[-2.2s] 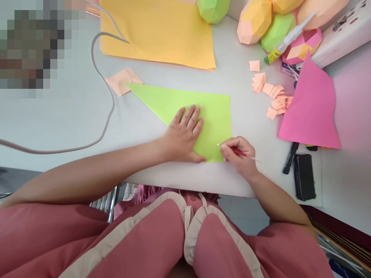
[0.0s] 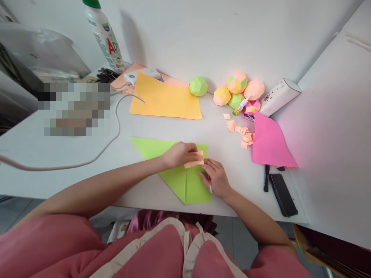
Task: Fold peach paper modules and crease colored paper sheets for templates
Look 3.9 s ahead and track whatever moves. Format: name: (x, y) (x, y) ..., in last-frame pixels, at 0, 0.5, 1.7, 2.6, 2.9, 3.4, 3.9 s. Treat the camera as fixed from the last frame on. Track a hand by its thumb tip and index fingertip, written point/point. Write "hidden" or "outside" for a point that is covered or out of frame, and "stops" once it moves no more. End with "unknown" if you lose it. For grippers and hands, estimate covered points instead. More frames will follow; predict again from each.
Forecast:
creased peach paper rectangle: (195, 160) (200, 159) (200, 151) stops
thin red pen refill: (210, 184) (213, 168) (215, 163) (219, 157) stops
left hand: (200, 155)/(191, 156) (204, 164)/(200, 149) (203, 182)/(204, 157) stops
right hand: (202, 172)/(198, 167) (209, 164)/(203, 162) (210, 162)/(203, 155) (214, 154)/(208, 153) stops

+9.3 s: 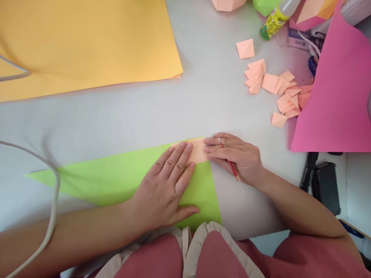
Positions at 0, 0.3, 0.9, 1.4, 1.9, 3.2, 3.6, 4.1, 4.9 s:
thin red pen refill: (230, 162) (230, 162) (230, 163) (230, 162) (231, 164) (231, 164) (230, 164) (231, 164) (200, 142)
right hand: (213, 155)/(207, 159) (213, 156)/(207, 159) (213, 155)/(206, 159) (213, 156)/(206, 159) (214, 156)/(206, 159) (214, 156)/(206, 161) (213, 157)/(207, 161) (213, 156)/(207, 160) (174, 128)/(168, 140)

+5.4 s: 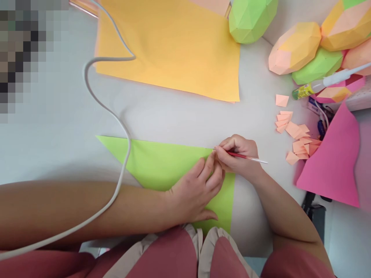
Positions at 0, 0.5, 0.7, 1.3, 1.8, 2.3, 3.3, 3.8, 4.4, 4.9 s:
green paper sheet: (188, 176) (188, 176) (188, 176) (188, 176) (188, 176) (188, 176) (194, 143) (201, 149) (202, 143) (202, 143)
creased peach paper rectangle: (224, 161) (224, 161) (224, 161) (224, 161) (224, 161) (224, 161) (223, 190) (216, 198) (214, 195) (214, 193)
thin red pen refill: (242, 156) (241, 156) (241, 156) (240, 156) (240, 156) (254, 143) (243, 211) (246, 211) (241, 204) (244, 207)
right hand: (216, 149)/(226, 156) (216, 148)/(224, 156) (215, 149)/(224, 156) (215, 149)/(223, 157) (215, 149)/(223, 156) (232, 133)/(241, 142) (230, 196)/(220, 188) (226, 195)/(220, 187) (222, 194)/(222, 188) (225, 201)/(225, 191)

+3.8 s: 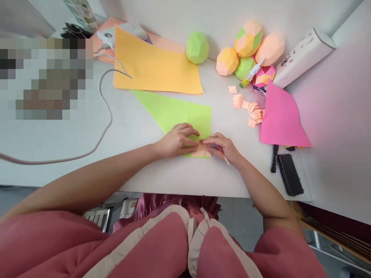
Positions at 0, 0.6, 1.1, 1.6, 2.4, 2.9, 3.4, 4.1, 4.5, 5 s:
right hand: (207, 148)/(202, 143) (205, 149)/(202, 142) (208, 153)/(207, 148) (210, 150)/(213, 147) (208, 154)/(208, 151) stops

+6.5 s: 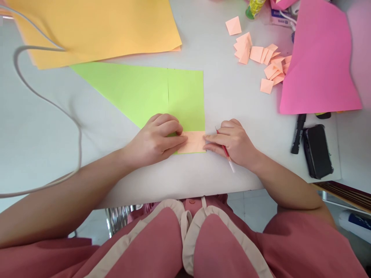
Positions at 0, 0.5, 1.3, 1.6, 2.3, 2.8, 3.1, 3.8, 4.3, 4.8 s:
thin red pen refill: (225, 150) (225, 150) (225, 150) (225, 150) (225, 150) (225, 150) (225, 150) (227, 148) (199, 163) (199, 161)
left hand: (184, 141)/(184, 144) (184, 140)/(184, 145) (184, 142)/(184, 143) (184, 141)/(184, 144) (183, 141)/(183, 144) (183, 140)/(183, 145) (184, 140)/(182, 147) (181, 143)/(176, 150) stops
right hand: (204, 146)/(206, 141) (203, 147)/(205, 142) (203, 148)/(205, 141) (203, 147)/(205, 141) (203, 147)/(205, 141) (204, 147)/(205, 141) (203, 147)/(205, 141) (206, 143)/(206, 139) (179, 158)/(178, 159) (182, 157)/(188, 159)

